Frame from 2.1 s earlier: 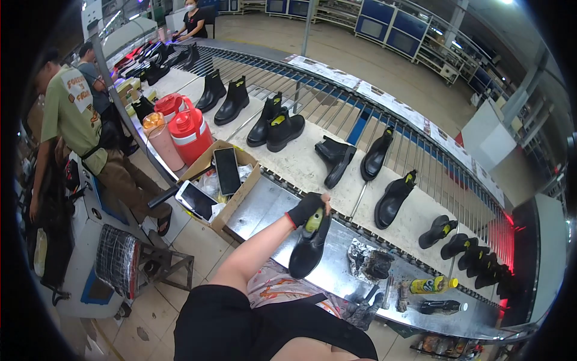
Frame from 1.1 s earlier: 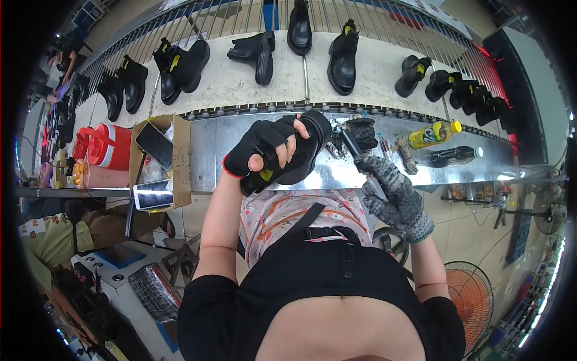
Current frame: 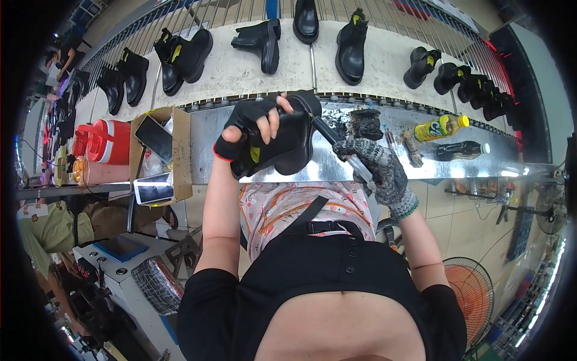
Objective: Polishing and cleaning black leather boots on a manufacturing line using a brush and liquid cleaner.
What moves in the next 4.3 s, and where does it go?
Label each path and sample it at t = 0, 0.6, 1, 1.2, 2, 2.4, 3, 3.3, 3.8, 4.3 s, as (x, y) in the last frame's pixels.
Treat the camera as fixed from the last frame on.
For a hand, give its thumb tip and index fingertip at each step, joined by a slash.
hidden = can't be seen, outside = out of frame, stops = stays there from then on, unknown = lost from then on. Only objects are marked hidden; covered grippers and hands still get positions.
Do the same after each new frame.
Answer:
black leather ankle boot: (283, 140) (253, 119) (251, 119) (250, 117) (265, 119) (278, 129) (279, 141) (284, 142) (290, 138) (287, 126)
black-tipped syringe applicator: (341, 147) (314, 147) (319, 155) (321, 157) (339, 147) (336, 144) (321, 162) (333, 164) (343, 182) (376, 160)
left hand: (216, 141)/(264, 142) (184, 99)/(223, 108) (183, 89)/(216, 94) (185, 85)/(218, 92) (238, 102)/(220, 96) (267, 133)/(236, 126) (267, 166)/(260, 156) (276, 173)/(270, 158) (287, 161)/(285, 152) (278, 152)/(273, 132)
right hand: (376, 159)/(342, 148) (327, 147)/(313, 147) (324, 158)/(317, 156) (336, 148)/(320, 156) (371, 135)/(339, 139) (355, 135)/(338, 136) (320, 164)/(315, 154) (350, 156)/(337, 152) (358, 197)/(347, 188) (375, 184)/(381, 155)

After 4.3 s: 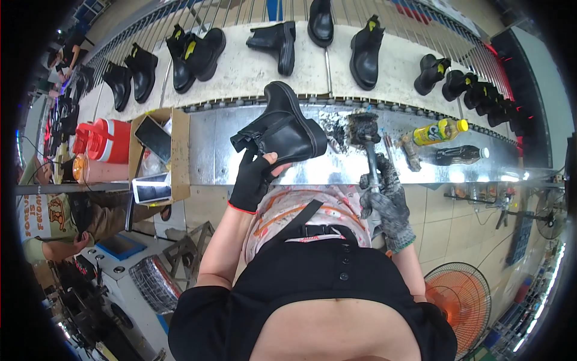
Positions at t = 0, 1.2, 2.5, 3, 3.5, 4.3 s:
black leather ankle boot: (283, 129) (414, 68) stops
black leather ankle boot: (366, 54) (390, 49) (256, 146) (236, 152) stops
black-tipped syringe applicator: (372, 164) (361, 175) (364, 181) (371, 159) (336, 145) (323, 141)
left hand: (274, 155)/(270, 135) (384, 48)/(364, 29) (256, 78)/(276, 87) (222, 96)/(244, 131) (239, 106)/(258, 142) (241, 99)/(261, 138)
right hand: (371, 188)/(378, 159) (352, 183)/(358, 162) (360, 182)/(369, 165) (371, 170)/(372, 167) (351, 173)/(338, 146) (338, 170)/(327, 145)

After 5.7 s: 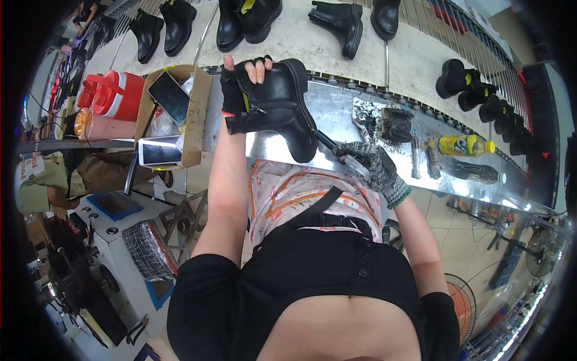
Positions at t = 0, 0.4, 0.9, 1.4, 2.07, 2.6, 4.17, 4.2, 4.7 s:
black leather ankle boot: (278, 106) (286, 102) (292, 104) (297, 122) (319, 140) (322, 141) (439, 59) (439, 59) (444, 66)
black-tipped syringe applicator: (341, 154) (348, 161) (358, 156) (361, 152) (356, 172) (369, 194) (385, 164) stops
left hand: (225, 56)/(250, 84) (222, 54)/(259, 65) (263, 64)/(260, 63) (283, 115)/(247, 99) (308, 168)/(292, 138) (318, 167)/(311, 145) (446, 68)/(434, 51) (447, 72)/(433, 52) (410, 15)/(394, 3)
right hand: (355, 153)/(340, 150) (361, 160)/(347, 157) (397, 151)/(358, 149) (380, 150)/(364, 144) (361, 179)/(357, 167) (381, 203)/(368, 193) (375, 170)/(381, 158) (374, 172)/(382, 158) (373, 175)/(377, 166)

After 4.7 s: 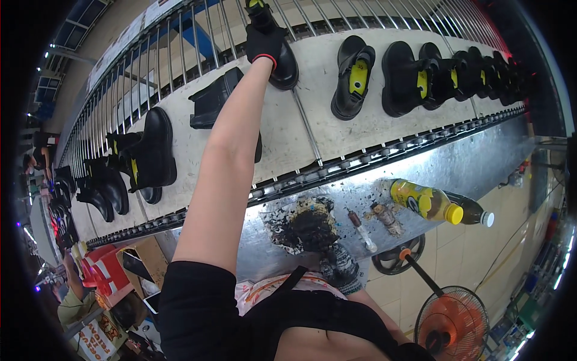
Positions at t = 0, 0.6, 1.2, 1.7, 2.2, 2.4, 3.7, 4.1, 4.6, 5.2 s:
black leather ankle boot: (275, 50) (229, 120) (217, 246) (229, 243) (230, 243) (226, 246) (207, 230) (230, 255) (251, 262) (248, 265)
black-tipped syringe applicator: (334, 239) (334, 234) (342, 216) (346, 228) (348, 224) (351, 234) (298, 238) hidden hidden hidden
left hand: (284, 28)/(259, 26) (207, 165)/(201, 144) (218, 274)/(206, 270) (234, 273)/(228, 269) (229, 265)/(213, 261) (222, 266)/(206, 261) (183, 249)/(185, 239) (207, 287)/(208, 281) (240, 323)/(215, 298) (239, 322)/(226, 315)
right hand: (323, 261)/(325, 249) (325, 246)/(328, 237) (335, 230)/(335, 222) (334, 236)/(336, 228) (333, 235)/(335, 228) (339, 241)/(342, 231) (308, 257)/(304, 245) (265, 265)/(264, 239) (255, 262)/(248, 243) (273, 272)/(246, 267)

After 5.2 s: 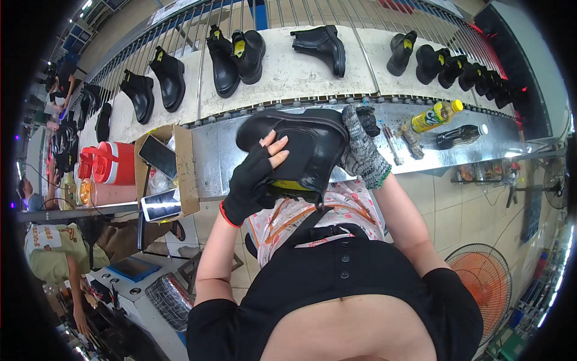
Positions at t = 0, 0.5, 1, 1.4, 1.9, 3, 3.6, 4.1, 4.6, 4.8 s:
black leather ankle boot: (299, 149) (310, 162) (318, 162) (319, 177) (287, 141) (275, 139) (280, 142) stops
black-tipped syringe applicator: hidden hidden hidden hidden hidden (365, 167) (367, 146) (342, 137) (339, 132) (338, 131)
left hand: (288, 184)/(288, 153) (235, 151)/(226, 128) (242, 147)/(245, 136) (268, 157)/(267, 134) (305, 174)/(275, 135) (230, 90)/(258, 117) (234, 97)/(268, 134) (244, 94)/(273, 135) (248, 93)/(277, 135) (247, 92)/(277, 133)
right hand: (349, 109)/(319, 115) (368, 131)/(334, 128) (361, 137)/(331, 138) (364, 135)/(333, 140) (318, 113)/(303, 117) (365, 175)/(367, 164) (377, 158)/(371, 139) (360, 159)/(337, 134) (347, 164)/(335, 136) (346, 165)/(333, 137)

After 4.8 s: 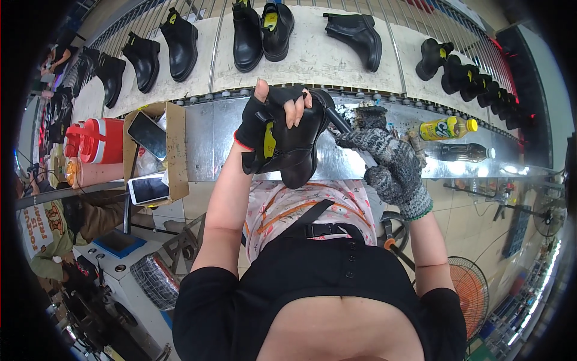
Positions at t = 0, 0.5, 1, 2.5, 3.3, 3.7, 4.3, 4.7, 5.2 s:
black leather ankle boot: (290, 138) (273, 129) (255, 129) (275, 124) (298, 150) (304, 157) (316, 148) (318, 140) (339, 92)
black-tipped syringe applicator: (352, 135) (321, 138) (303, 152) (352, 163) (348, 167) (351, 182) (370, 195) (375, 199) (373, 169)
left hand: (256, 78)/(284, 127) (221, 79)/(253, 115) (193, 94)/(226, 116) (238, 92)/(231, 89) (279, 170)/(251, 152) (297, 185)/(294, 162) (309, 171)/(310, 157) (302, 152)/(309, 147) (318, 111)/(324, 107)
right hand: (355, 173)/(346, 142) (332, 168)/(321, 145) (308, 180)/(299, 153) (386, 148)/(350, 154) (350, 170)/(345, 159) (353, 186)/(347, 176) (380, 221)/(371, 202) (377, 233)/(375, 205) (365, 173)/(378, 158)

